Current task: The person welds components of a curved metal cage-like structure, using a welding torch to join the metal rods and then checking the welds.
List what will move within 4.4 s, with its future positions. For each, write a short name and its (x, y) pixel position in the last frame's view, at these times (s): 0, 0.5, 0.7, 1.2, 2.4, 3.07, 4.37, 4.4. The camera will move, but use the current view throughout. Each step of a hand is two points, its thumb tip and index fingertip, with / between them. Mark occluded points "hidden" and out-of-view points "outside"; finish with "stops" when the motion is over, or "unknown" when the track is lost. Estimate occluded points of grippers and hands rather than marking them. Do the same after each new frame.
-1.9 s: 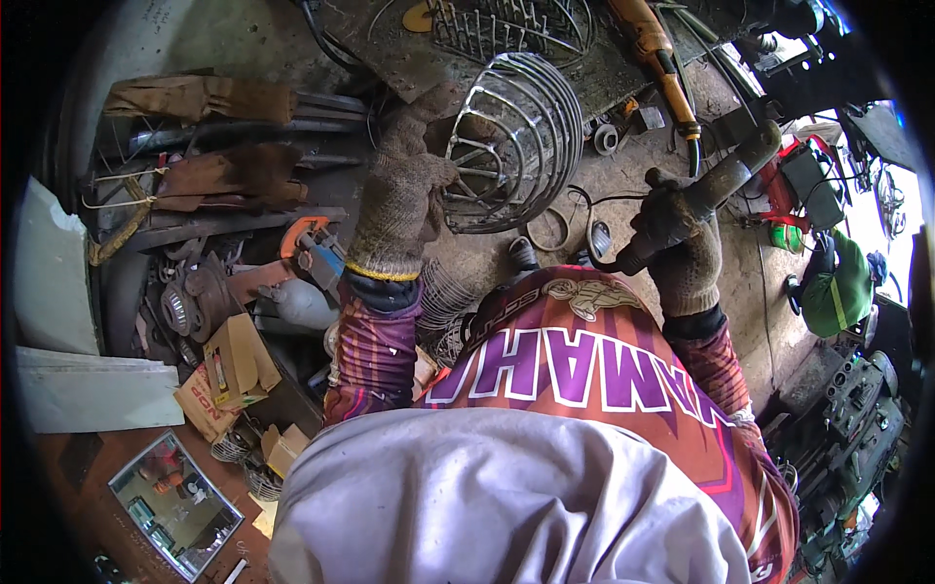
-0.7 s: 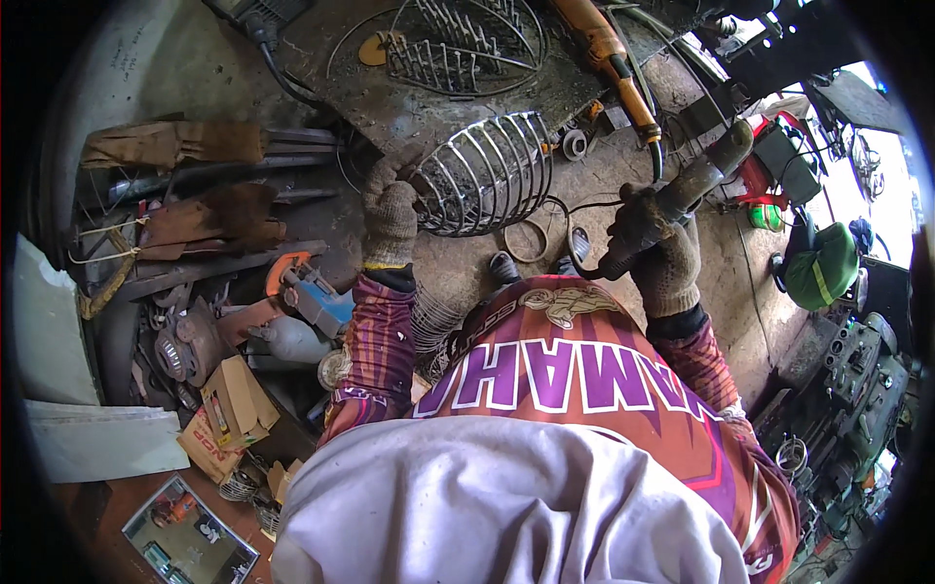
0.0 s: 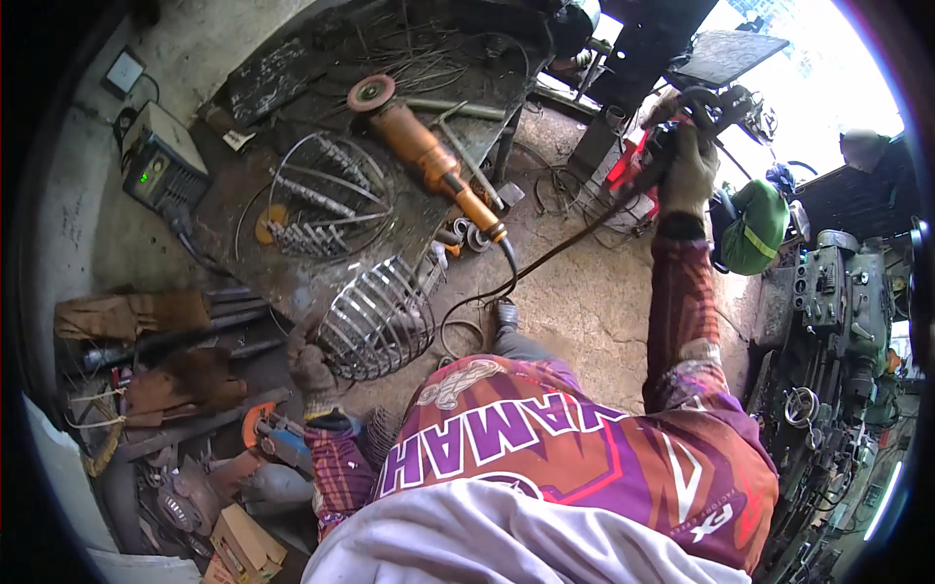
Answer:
curved metal wire cage: (374, 318) (359, 358) (362, 343) (347, 334) (323, 288) (321, 289) (318, 332) (318, 332)
dark corded grinder: (675, 134) (600, 61) (594, 55) (578, 48) (592, 44) stops
left hand: (318, 346)/(315, 308) (290, 370)/(293, 343) (293, 371)/(286, 339) (258, 356)/(256, 322) (272, 243)/(292, 233) (238, 220)/(228, 208) (251, 356)/(262, 332) (250, 354)/(262, 331)
right hand: (686, 125)/(686, 111) (595, 28)/(609, 32) (582, 24)/(595, 28) (569, 46)/(584, 47) (469, 206)/(479, 205) (456, 219)/(471, 204) (328, 340)/(349, 343) (328, 341)/(347, 340)

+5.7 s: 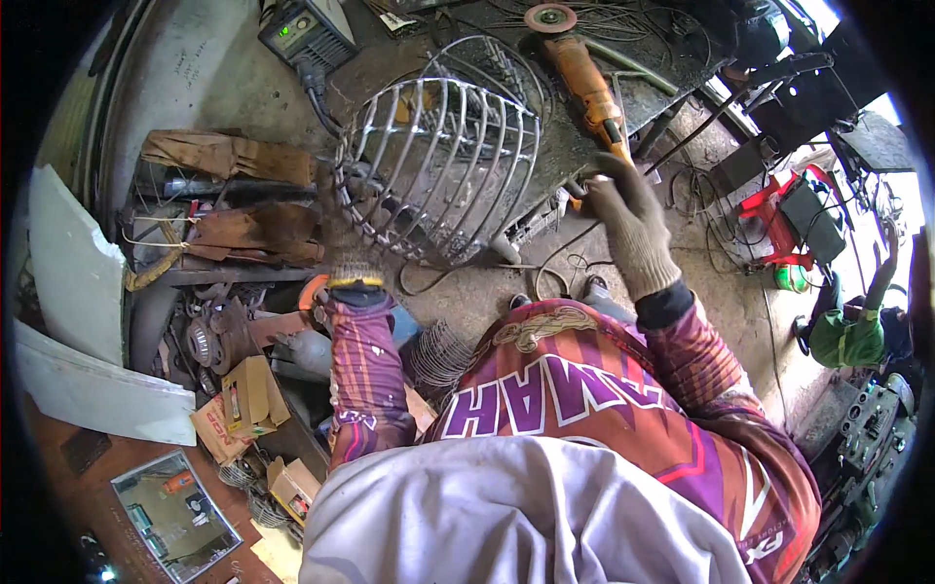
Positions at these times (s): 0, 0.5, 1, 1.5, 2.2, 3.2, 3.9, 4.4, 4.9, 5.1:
curved metal wire cage: (435, 168) (444, 165) (462, 165) (435, 204) (443, 231) (449, 236) (454, 243) (455, 248) stops
metal chipping hammer: (619, 105) (619, 105) (619, 111) (690, 138) (562, 203) (541, 201) (547, 198) (541, 203) (535, 211) (538, 215)
left hand: (313, 212)/(325, 177) (356, 132)/(374, 137) (400, 109)/(392, 119) (372, 147)/(369, 165) (360, 207)/(367, 205) (367, 204)/(379, 206) (374, 217)/(387, 215) (385, 232)/(390, 222) stops
right hand: (596, 179)/(596, 159) (629, 160)/(602, 176) (613, 136)/(602, 152) (663, 190)/(652, 170) (579, 253)/(579, 241) (575, 245)/(574, 224) stops

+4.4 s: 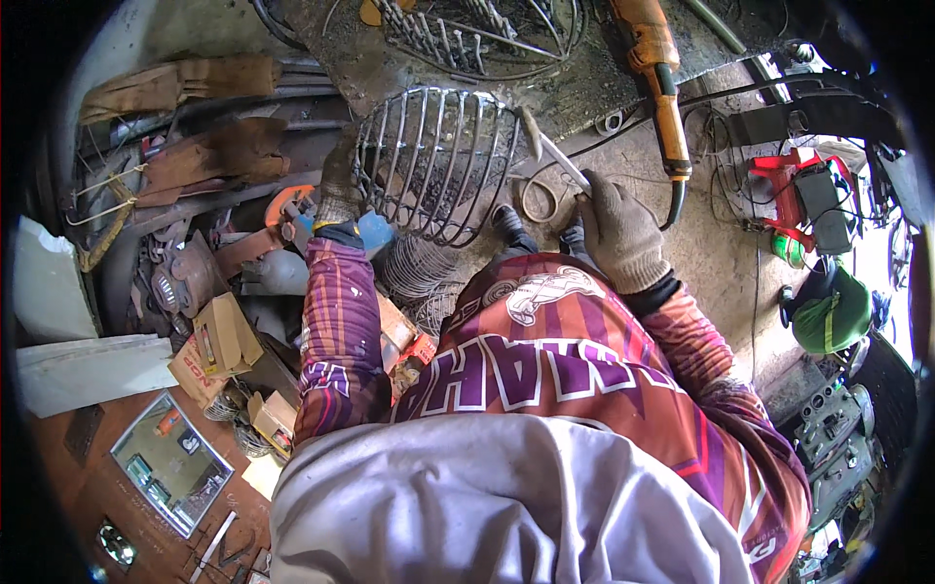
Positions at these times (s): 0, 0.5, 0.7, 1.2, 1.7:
curved metal wire cage: (435, 164) (431, 166) (429, 166) (428, 164) (393, 188)
metal chipping hammer: (558, 156) (550, 167) (553, 175) (596, 154) (780, 106)
left hand: (352, 148)/(359, 135) (348, 148)/(356, 136) (346, 147)/(355, 134) (346, 148)/(354, 135) (255, 202)/(274, 172)
right hand: (588, 202)/(587, 178) (584, 201)/(585, 177) (584, 203)/(587, 180) (597, 202)/(600, 173) (749, 145)/(735, 128)

